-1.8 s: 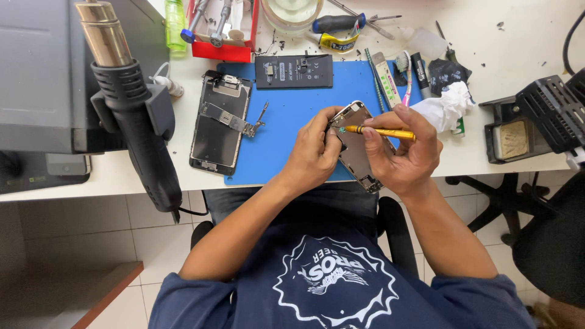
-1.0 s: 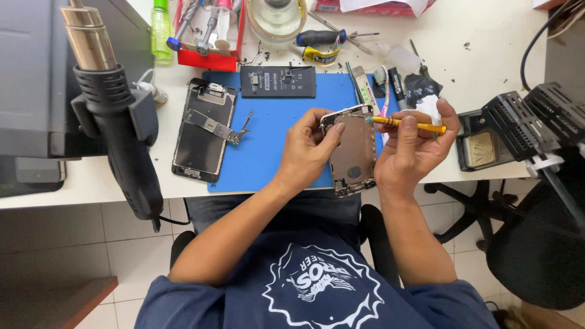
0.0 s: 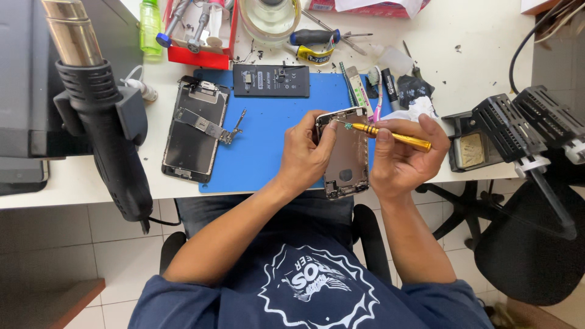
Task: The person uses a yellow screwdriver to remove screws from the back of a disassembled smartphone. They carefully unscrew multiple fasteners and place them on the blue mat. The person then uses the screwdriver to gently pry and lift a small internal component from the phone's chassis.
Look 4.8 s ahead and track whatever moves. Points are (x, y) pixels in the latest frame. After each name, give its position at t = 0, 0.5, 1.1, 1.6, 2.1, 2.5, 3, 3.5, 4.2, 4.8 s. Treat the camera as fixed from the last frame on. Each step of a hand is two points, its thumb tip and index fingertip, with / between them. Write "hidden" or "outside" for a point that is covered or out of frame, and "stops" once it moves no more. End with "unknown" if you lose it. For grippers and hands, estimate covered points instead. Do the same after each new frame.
yellow precision screwdriver: (388, 135) (381, 132) (380, 131) (372, 132) (367, 130) (368, 129) (369, 130) (367, 129) (365, 126) (360, 126)
right hand: (383, 131)/(425, 116) (375, 128)/(414, 110) (373, 127)/(411, 109) (362, 130)/(392, 115) (356, 131)/(375, 115) (359, 131)/(380, 115) (360, 131)/(381, 115) (357, 131)/(378, 114) (353, 129)/(370, 112) (343, 128)/(357, 112)

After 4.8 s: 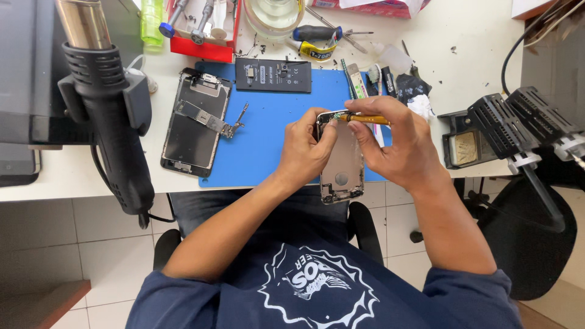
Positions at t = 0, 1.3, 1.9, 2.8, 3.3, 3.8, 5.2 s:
yellow precision screwdriver: (365, 119) (362, 117) (362, 115) (358, 121) (360, 121) (427, 107) (382, 128)
right hand: (346, 121)/(362, 104) (347, 118)/(354, 102) (341, 120)/(353, 103) (339, 123)/(347, 112) (341, 124)/(351, 112) (427, 97)/(488, 49) (362, 127)/(358, 109)

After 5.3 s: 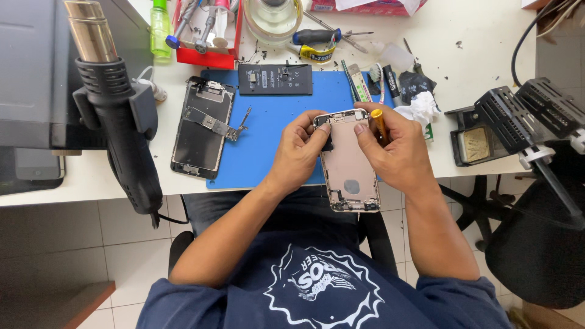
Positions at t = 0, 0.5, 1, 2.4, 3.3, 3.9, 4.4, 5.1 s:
yellow precision screwdriver: (381, 127) (379, 125) (369, 120) (353, 111) (352, 110) (367, 115) (365, 116) (367, 124)
rose-gold smartphone chassis: (348, 161) (347, 159) (348, 165) (328, 170) (328, 165) (324, 156) (322, 157) (321, 160)
right hand: (361, 126)/(356, 110) (362, 125)/(356, 109) (348, 125)/(346, 108) (343, 123)/(337, 126) (335, 125)/(336, 124) (342, 122)/(341, 119) (341, 125)/(342, 122) (345, 131)/(339, 119)

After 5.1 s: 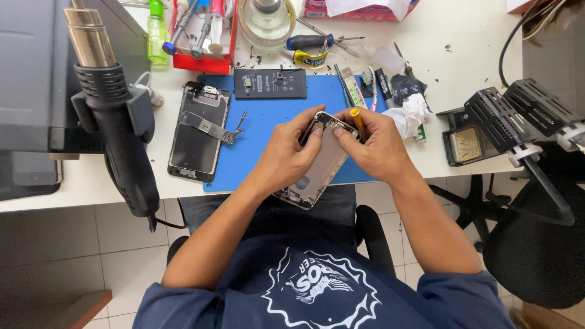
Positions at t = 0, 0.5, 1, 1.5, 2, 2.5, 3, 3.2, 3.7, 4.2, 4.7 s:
yellow precision screwdriver: (360, 125) (362, 130) (363, 132) (368, 134) (407, 130) (394, 113) (337, 94) (331, 93) (347, 91) (361, 99) (365, 100)
left hand: (317, 132)/(326, 108) (328, 127)/(331, 110) (320, 126)/(322, 106) (323, 130)/(321, 112) (326, 146)/(324, 125) (332, 145)/(331, 131) (318, 148)/(312, 135) (317, 148)/(311, 135) (312, 136)/(307, 129) (323, 114)/(320, 111) (325, 113)/(324, 114)
right hand: (339, 132)/(333, 121) (340, 139)/(335, 120) (341, 141)/(337, 121) (346, 142)/(342, 121) (410, 111)/(383, 110) (410, 100)/(397, 80) (331, 90)/(353, 63) (325, 90)/(345, 64) (347, 81)/(365, 62) (375, 85)/(382, 73) (378, 87)/(385, 76)

